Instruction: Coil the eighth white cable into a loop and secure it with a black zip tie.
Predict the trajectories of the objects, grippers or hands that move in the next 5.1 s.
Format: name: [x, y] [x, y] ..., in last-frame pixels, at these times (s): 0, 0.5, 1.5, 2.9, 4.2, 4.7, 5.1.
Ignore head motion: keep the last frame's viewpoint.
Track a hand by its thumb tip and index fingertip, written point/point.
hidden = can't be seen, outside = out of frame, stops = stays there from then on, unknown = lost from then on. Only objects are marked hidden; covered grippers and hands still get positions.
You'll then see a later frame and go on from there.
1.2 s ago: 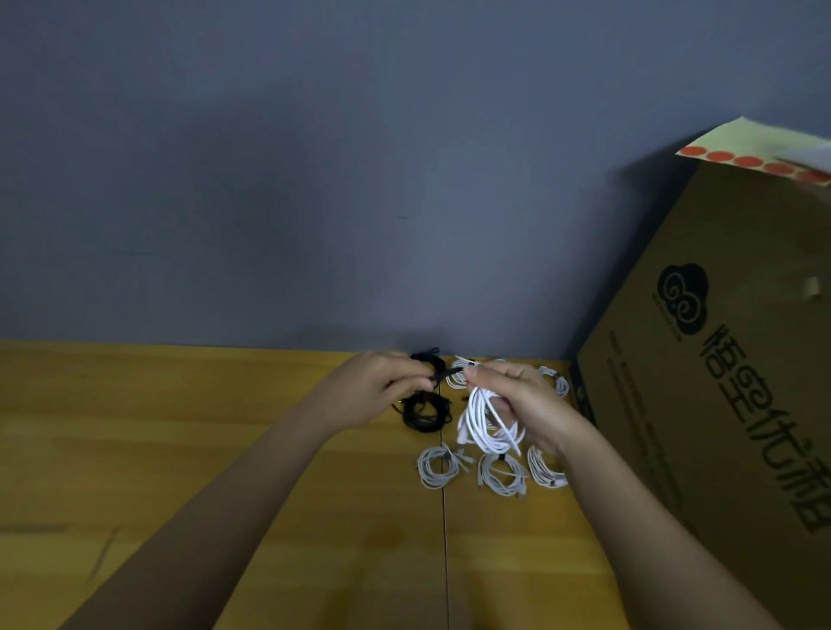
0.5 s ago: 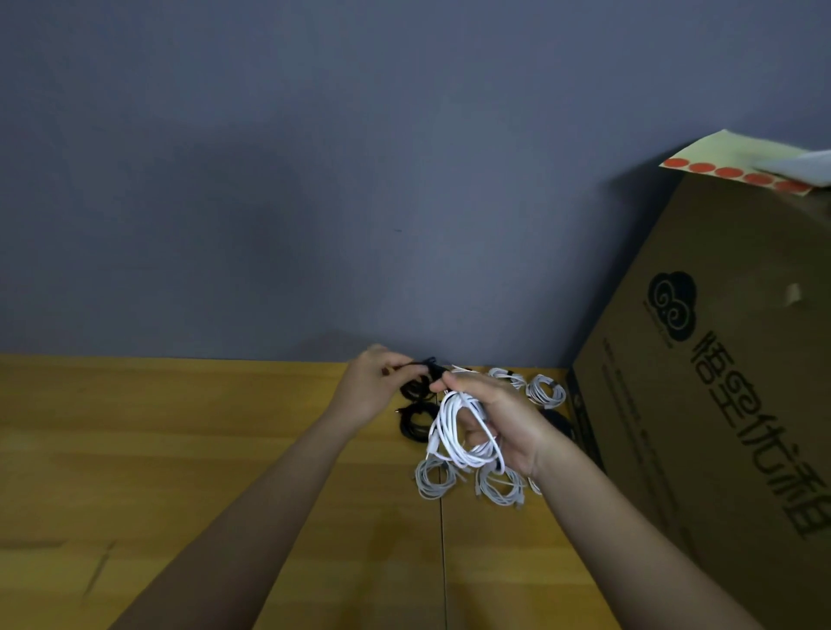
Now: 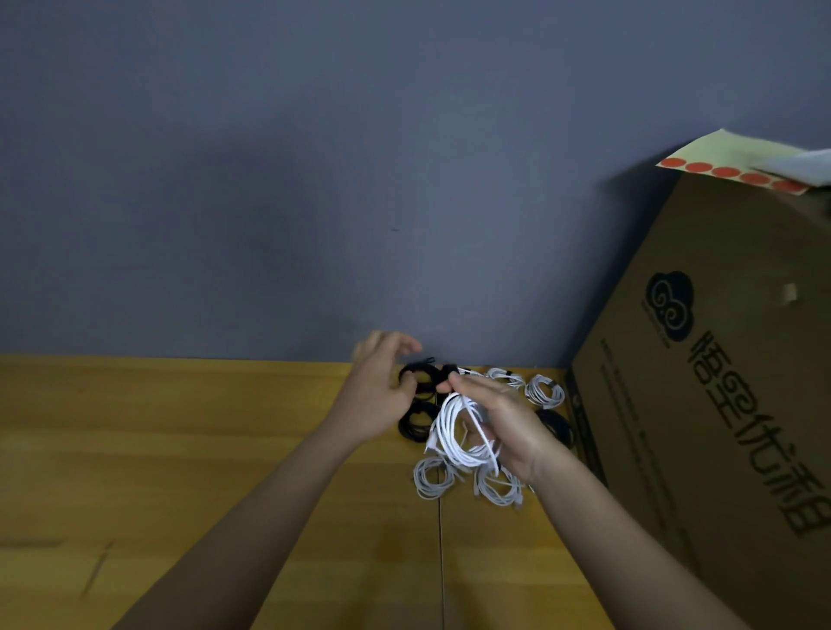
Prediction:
coiled white cable: [464, 433] [453, 416] [430, 394] [438, 406] [442, 410] [446, 406] [448, 390]
black cable tie strap: [447, 372] [444, 358] [424, 341] [459, 352] [470, 347] [475, 333] [463, 344]
left hand: [412, 367]/[423, 352] [463, 397]/[449, 420] [426, 362]/[421, 381] [438, 386]/[435, 395] [449, 380]/[440, 380] [450, 374]/[452, 374] [446, 358]/[453, 357]
right hand: [448, 377]/[436, 391] [443, 367]/[430, 380] [425, 365]/[429, 348] [436, 370]/[436, 360] [450, 360]/[474, 353] [459, 341]/[481, 331] [440, 347]/[453, 338]

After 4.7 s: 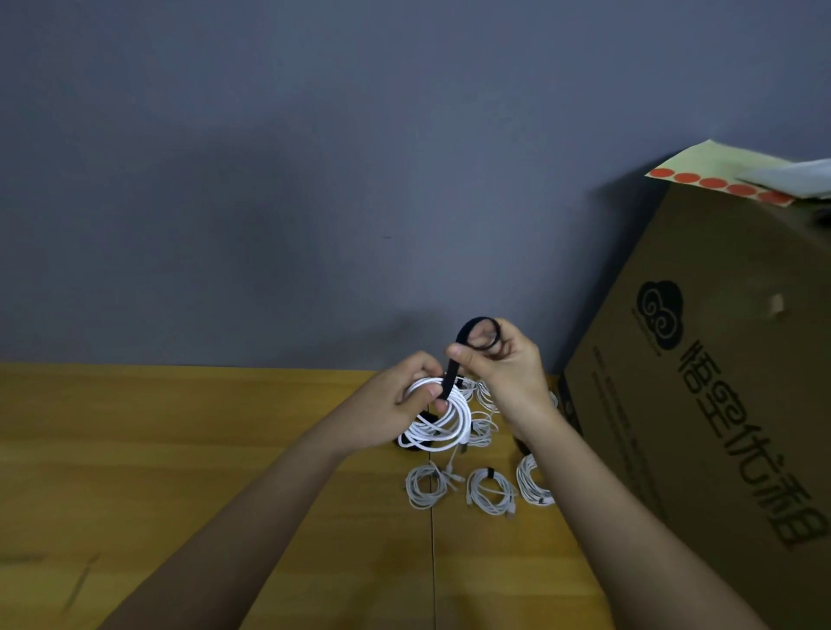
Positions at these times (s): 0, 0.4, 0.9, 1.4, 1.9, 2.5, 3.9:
coiled white cable: [436, 417] [437, 401] [439, 376] [443, 392] [445, 395] [461, 393] [473, 467]
black cable tie strap: [465, 343] [453, 354] [437, 356] [448, 357] [447, 371] [461, 364] [484, 436]
left hand: [440, 384]/[442, 384] [436, 369]/[443, 368] [433, 338]/[435, 343] [445, 345]/[444, 346] [443, 348]/[444, 351] [455, 355]/[444, 343] [476, 432]/[474, 430]
right hand: [449, 351]/[471, 341] [430, 356]/[443, 348] [468, 335]/[467, 329] [452, 373]/[443, 362] [450, 357]/[445, 354] [470, 348]/[447, 343] [480, 441]/[478, 421]

